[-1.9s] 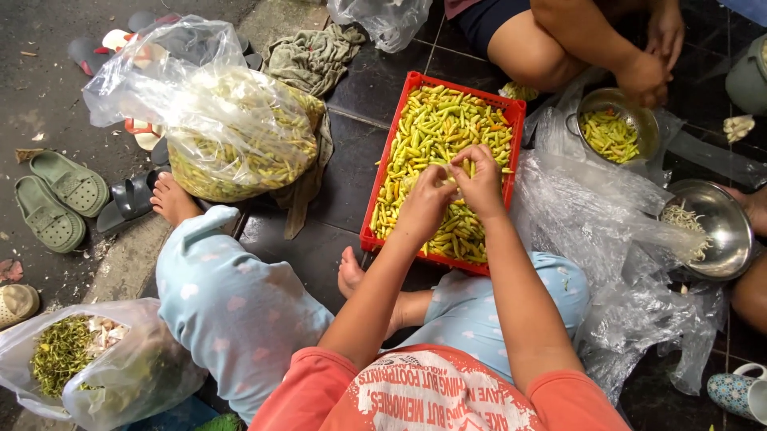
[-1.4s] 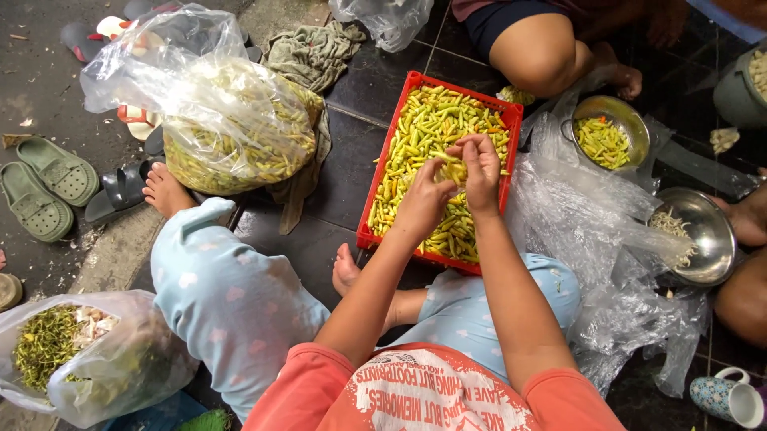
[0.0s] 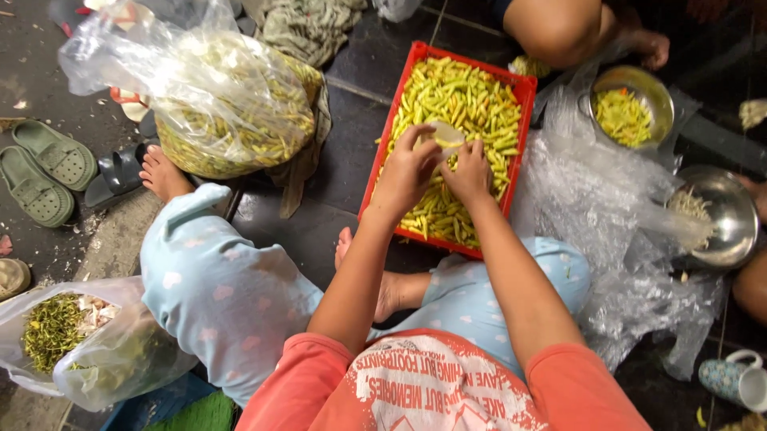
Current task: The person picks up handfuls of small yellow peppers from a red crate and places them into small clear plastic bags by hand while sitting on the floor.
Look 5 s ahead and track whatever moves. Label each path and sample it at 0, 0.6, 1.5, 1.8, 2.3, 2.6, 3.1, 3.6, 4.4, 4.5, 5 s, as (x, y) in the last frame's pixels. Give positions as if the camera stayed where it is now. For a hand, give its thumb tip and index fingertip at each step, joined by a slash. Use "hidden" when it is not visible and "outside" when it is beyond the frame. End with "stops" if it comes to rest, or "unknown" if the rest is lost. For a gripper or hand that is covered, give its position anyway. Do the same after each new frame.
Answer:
small clear plastic bag: (441, 139) (449, 154) (456, 153) (460, 152) (460, 153) (461, 153) (463, 157) (458, 166) (512, 251) (517, 269) (503, 268)
handful of yellow peppers: (473, 146) (482, 151) (494, 119) (474, 143) (464, 146) (465, 144) (470, 154) hidden hidden hidden hidden
left hand: (440, 159)/(440, 155) (441, 167)/(442, 163) (461, 176)/(460, 169) (461, 177)/(461, 172) (463, 179)/(462, 173) (463, 180)/(465, 174) (457, 182)/(461, 178) (466, 162)/(464, 162) (525, 245)/(528, 247) (540, 265)/(538, 269) (527, 276)/(520, 268)
right hand: (443, 163)/(458, 150) (491, 124)/(475, 126) (517, 92)/(498, 96) (491, 110)/(483, 113) (477, 131)/(477, 117) (452, 144)/(466, 121) (472, 159)/(476, 139) (468, 154)/(461, 159) (520, 216)/(523, 193) (539, 207)/(541, 213) (540, 219)/(533, 199)

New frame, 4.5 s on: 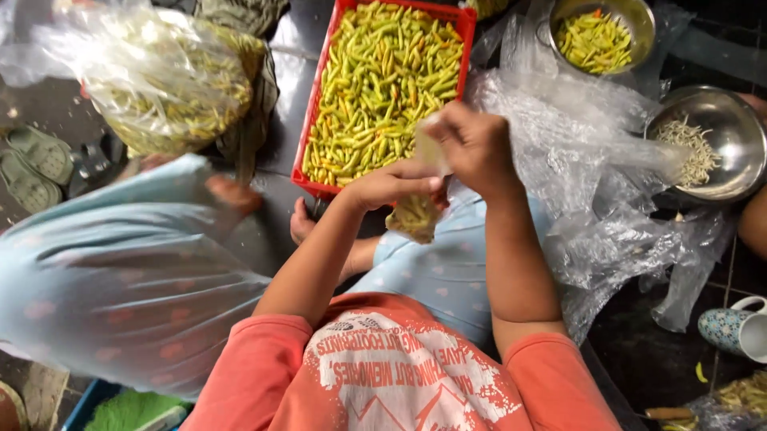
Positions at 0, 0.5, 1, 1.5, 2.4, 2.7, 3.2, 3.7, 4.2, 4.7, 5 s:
small clear plastic bag: (418, 198) (414, 201) (398, 231) (340, 252) (330, 206) (341, 194) (365, 205) (378, 198) (380, 198) (339, 208) (319, 186)
left hand: (445, 191)/(446, 198) (451, 211)/(448, 205) (439, 247)/(436, 244) (363, 254)/(364, 261) (345, 216)/(353, 201) (341, 198)/(332, 185) (348, 224)/(341, 233) (354, 224)/(350, 211) (354, 233)/(334, 245) (330, 209)/(341, 236) (322, 207)/(329, 215)
right hand: (428, 125)/(434, 133) (431, 139)/(419, 116) (449, 161)/(455, 170) (404, 166)/(411, 182) (325, 190)/(348, 220) (346, 204)/(358, 179) (449, 183)/(452, 161) (406, 188)/(439, 169) (296, 251)/(301, 207) (319, 220)/(327, 222) (322, 232)/(327, 233)

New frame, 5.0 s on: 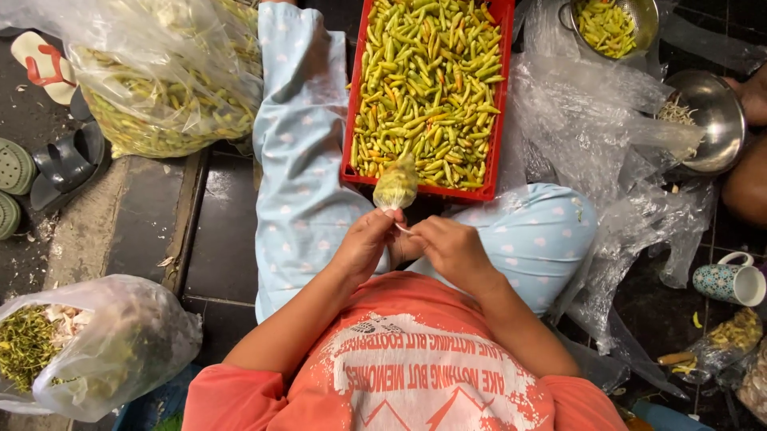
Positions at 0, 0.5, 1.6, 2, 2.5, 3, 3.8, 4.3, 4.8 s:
small clear plastic bag: (395, 188) (410, 164) (424, 238) (415, 238) (425, 215) (423, 232) (508, 134) (523, 113) (523, 113)
left hand: (396, 209)/(402, 218) (416, 196)/(408, 195) (423, 231)/(420, 237) (409, 224)/(421, 223) (416, 211)/(418, 203) (422, 219)/(421, 213) (511, 272)/(518, 235) (591, 319)/(549, 353) (448, 235)/(448, 237)
right hand: (411, 237)/(411, 237) (425, 202)/(421, 194) (427, 217)/(439, 215) (413, 224)/(417, 211) (422, 211)/(425, 206) (425, 215)/(442, 209) (558, 127)/(544, 135) (482, 181)/(503, 160) (500, 181)/(498, 176)

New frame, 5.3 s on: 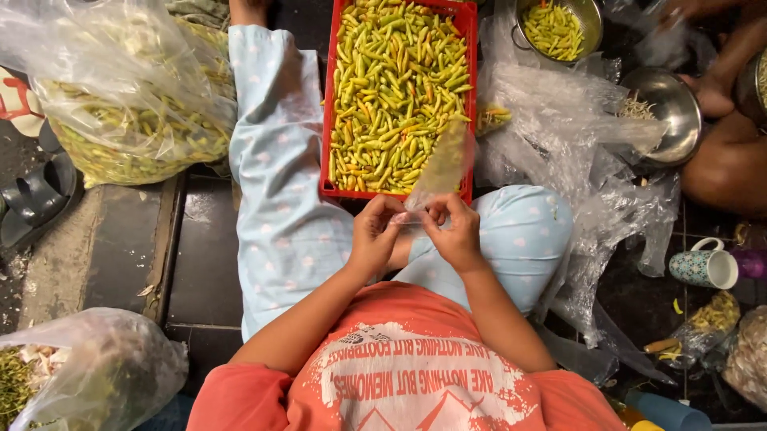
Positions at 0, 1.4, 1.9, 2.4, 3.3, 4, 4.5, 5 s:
small clear plastic bag: (440, 175) (400, 203) (403, 214) (399, 205) (367, 155) (383, 151) (381, 157) (377, 158)
handful of yellow peppers: hidden hidden hidden hidden (422, 126) (443, 123) (439, 130) (434, 128)
left hand: (406, 214)/(404, 212) (396, 220)/(396, 219) (399, 222)/(397, 199) (398, 222)/(393, 227) (362, 168)/(365, 160) (384, 170)/(384, 163) (382, 175)/(382, 171) (378, 175)/(380, 172)
right hand: (420, 212)/(431, 209) (411, 221)/(412, 199) (416, 213)/(417, 196) (412, 214)/(405, 211) (387, 147)/(396, 122) (453, 103)/(437, 99) stops

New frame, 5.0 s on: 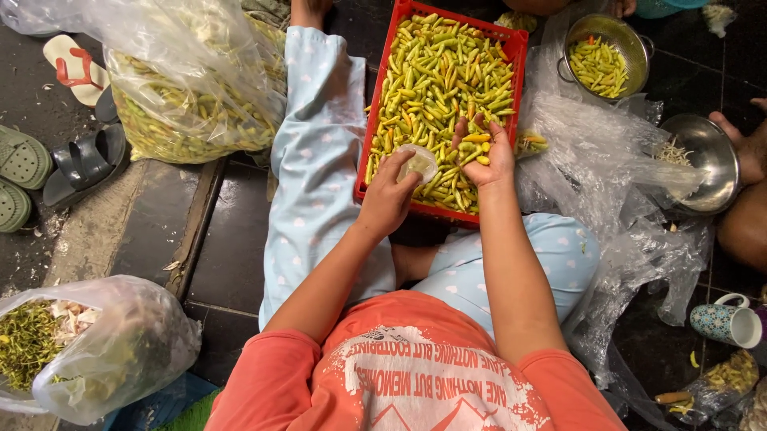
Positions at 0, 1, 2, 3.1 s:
small clear plastic bag: (417, 165) (423, 159) (409, 150) (431, 156)
handful of yellow peppers: (475, 145) (429, 161) (406, 150) hidden
right hand: (490, 121)/(477, 115) (471, 127)/(432, 118) (459, 126)/(463, 116) (483, 97)/(470, 97)

